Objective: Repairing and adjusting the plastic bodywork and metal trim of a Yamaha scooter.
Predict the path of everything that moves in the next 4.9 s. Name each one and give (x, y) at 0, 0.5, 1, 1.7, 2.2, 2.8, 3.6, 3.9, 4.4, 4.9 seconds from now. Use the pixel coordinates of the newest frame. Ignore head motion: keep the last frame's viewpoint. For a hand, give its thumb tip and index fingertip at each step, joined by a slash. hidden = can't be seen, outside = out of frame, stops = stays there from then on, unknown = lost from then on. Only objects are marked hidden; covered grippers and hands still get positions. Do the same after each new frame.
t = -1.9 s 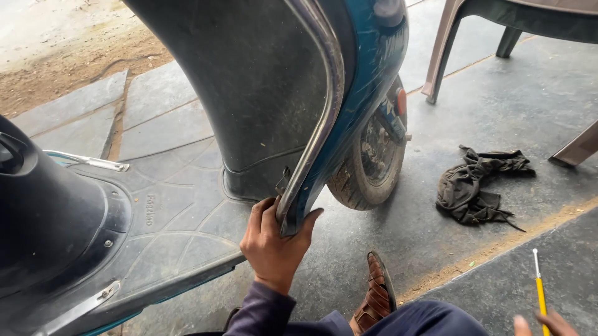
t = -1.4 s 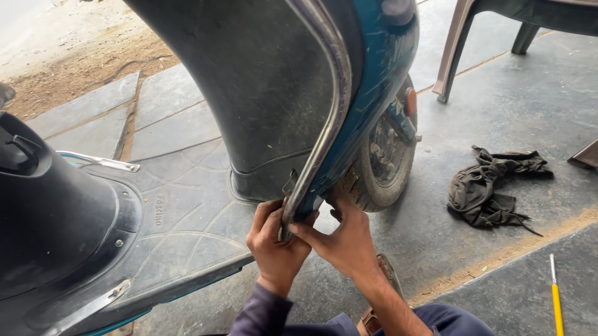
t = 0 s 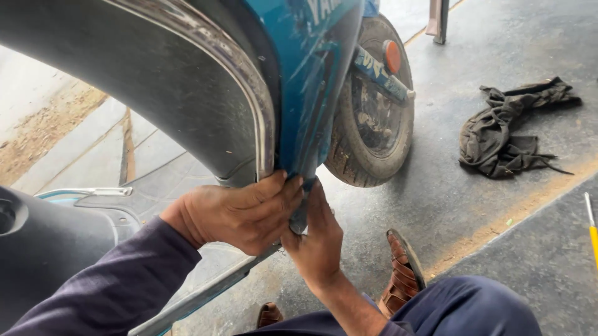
thin metal wire: hidden hidden (276, 241) (276, 241) (276, 241) (276, 241) (271, 240) (255, 241) (274, 248) hidden
left hand: (283, 210)/(283, 192) (284, 206)/(275, 196) (275, 199)/(270, 192) (267, 192)/(265, 190) (259, 197)/(249, 205) (246, 198)/(248, 200) (263, 253)/(273, 258) (237, 247)/(245, 260) (273, 262)/(278, 262) (267, 262)/(234, 249)
right hand: (274, 217)/(316, 180) (277, 222)/(289, 203) (295, 210)/(295, 201) (293, 226)/(294, 213) (370, 291)/(389, 301) (325, 268)/(335, 290) (311, 303)/(318, 296) (316, 304)/(320, 295) (323, 312)/(327, 300) (292, 220)/(284, 202)

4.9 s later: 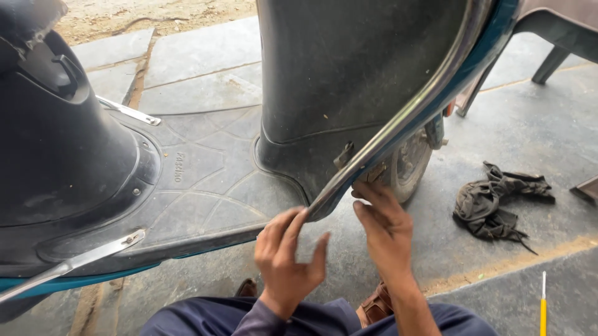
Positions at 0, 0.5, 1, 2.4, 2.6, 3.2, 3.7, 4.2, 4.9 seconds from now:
left hand: (324, 234)/(303, 209) (348, 185)/(328, 178) (353, 182)/(331, 179) (355, 186)/(325, 190) (348, 181)/(308, 163) (346, 180)/(327, 163) (348, 176)/(330, 168) (351, 202)/(324, 166) (317, 133)/(289, 110)
right hand: (357, 206)/(357, 187) (362, 201)/(363, 185) (359, 182)/(364, 162) (360, 186)/(367, 165) (359, 184)/(366, 162) (358, 182)/(365, 161) (327, 174)/(353, 162) (331, 179)/(354, 167) (333, 171)/(364, 153)

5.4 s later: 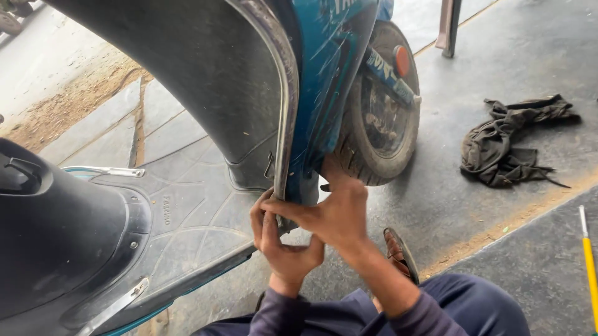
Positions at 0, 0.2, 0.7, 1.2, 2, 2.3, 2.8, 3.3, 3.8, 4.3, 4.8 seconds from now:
thin metal wire: hidden hidden hidden hidden (280, 245) (280, 245) (280, 245) (280, 245) (280, 245) (261, 236) (277, 230)
left hand: (308, 214)/(289, 188) (308, 189)/(280, 204) (311, 185)/(286, 208) (309, 185)/(275, 199) (315, 186)/(287, 175) (315, 187)/(287, 176) (316, 190)/(278, 181) (286, 248)/(270, 234) (265, 254)/(271, 243) (242, 236)/(258, 239) (294, 242)/(282, 224)
right hand: (268, 199)/(305, 165) (314, 186)/(314, 187) (318, 184)/(314, 163) (316, 207)/(317, 178) (308, 226)/(315, 181) (304, 226)/(312, 182) (298, 225)/(308, 187) (286, 226)/(296, 192) (287, 223)/(298, 194) (287, 222)/(297, 194) (297, 215)/(314, 194)

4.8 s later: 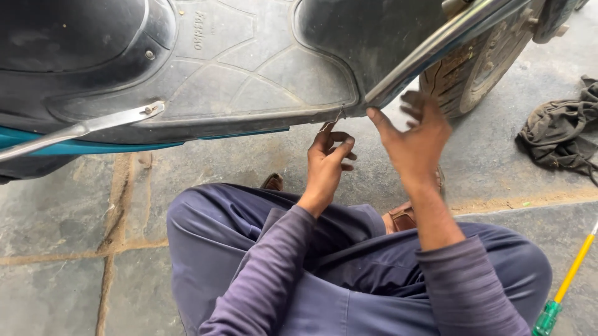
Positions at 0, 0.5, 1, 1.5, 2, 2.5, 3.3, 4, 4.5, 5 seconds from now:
flat gray metal plate: (340, 114) (340, 114) (341, 119) (342, 124) (335, 125) (331, 124) (322, 122) hidden hidden hidden
left hand: (350, 140)/(337, 117) (347, 142)/(341, 121) (331, 127)/(341, 126) (335, 129)/(344, 134) (340, 135)/(350, 134) (332, 137)/(331, 125) (341, 152)/(340, 130) (331, 119)/(333, 124) (333, 121)/(328, 118) (335, 124)/(335, 115)
right hand: (373, 112)/(405, 95) (351, 135)/(350, 113) (341, 140)/(348, 121) (346, 146)/(343, 137) (325, 142)/(344, 121) (355, 120)/(340, 124) (341, 130)/(338, 125) (335, 123)/(333, 118) (338, 118)/(334, 119) (345, 118)/(338, 123)

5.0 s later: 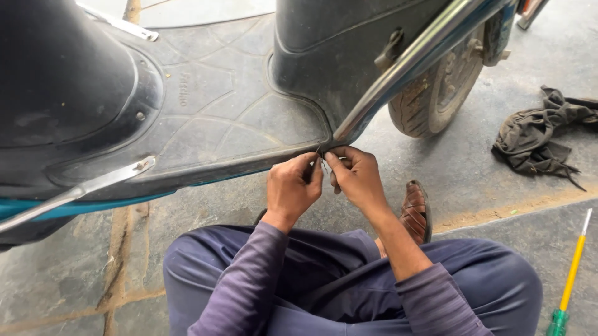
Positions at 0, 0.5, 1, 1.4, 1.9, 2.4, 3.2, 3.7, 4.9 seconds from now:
thin metal wire: (320, 152) (317, 150) (322, 158) hidden hidden hidden hidden hidden (334, 188)
flat gray metal plate: hidden hidden hidden (321, 148) (320, 151) (317, 155) (332, 159) (329, 160) (319, 171)
gray rubber scooter floor mat: (213, 100) (213, 100) (214, 100) (220, 95) (229, 97) (226, 102) (214, 99) (209, 105) (206, 109)
left hand: (319, 162)/(318, 154) (317, 156)/(315, 151) (320, 159)/(313, 156) (300, 140)/(294, 156) (304, 158)/(305, 138) (317, 138)/(309, 137) (316, 149)/(315, 141) (282, 108)/(283, 109) (322, 171)/(331, 180)
right hand: (328, 155)/(323, 159) (325, 171)/(327, 160) (324, 162)/(333, 153) (313, 159)/(312, 149) (321, 151)/(322, 171) (321, 157)/(319, 181) (333, 180)/(339, 182) (327, 164)/(337, 164) (336, 210)/(341, 223)

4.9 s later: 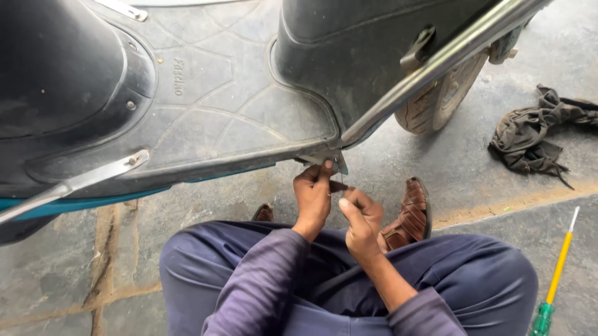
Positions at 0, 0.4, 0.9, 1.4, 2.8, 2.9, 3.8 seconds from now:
thin metal wire: (342, 179) (344, 170) (338, 155) (352, 164) (334, 164) (333, 165) (327, 160)
flat gray metal plate: (327, 161) (308, 159) (305, 170) (307, 171) (298, 168) stops
left hand: (329, 161)/(336, 171) (330, 164)/(336, 167) (340, 172)/(347, 172) (291, 172)/(299, 177) (340, 179)/(342, 178) (339, 183)/(340, 182) (342, 185)/(339, 172)
right hand: (344, 201)/(349, 215) (368, 171)/(373, 187) (339, 164)/(349, 156) (347, 172)/(352, 167) (351, 167)/(351, 155) (330, 176)/(337, 165) (332, 179)/(325, 170)

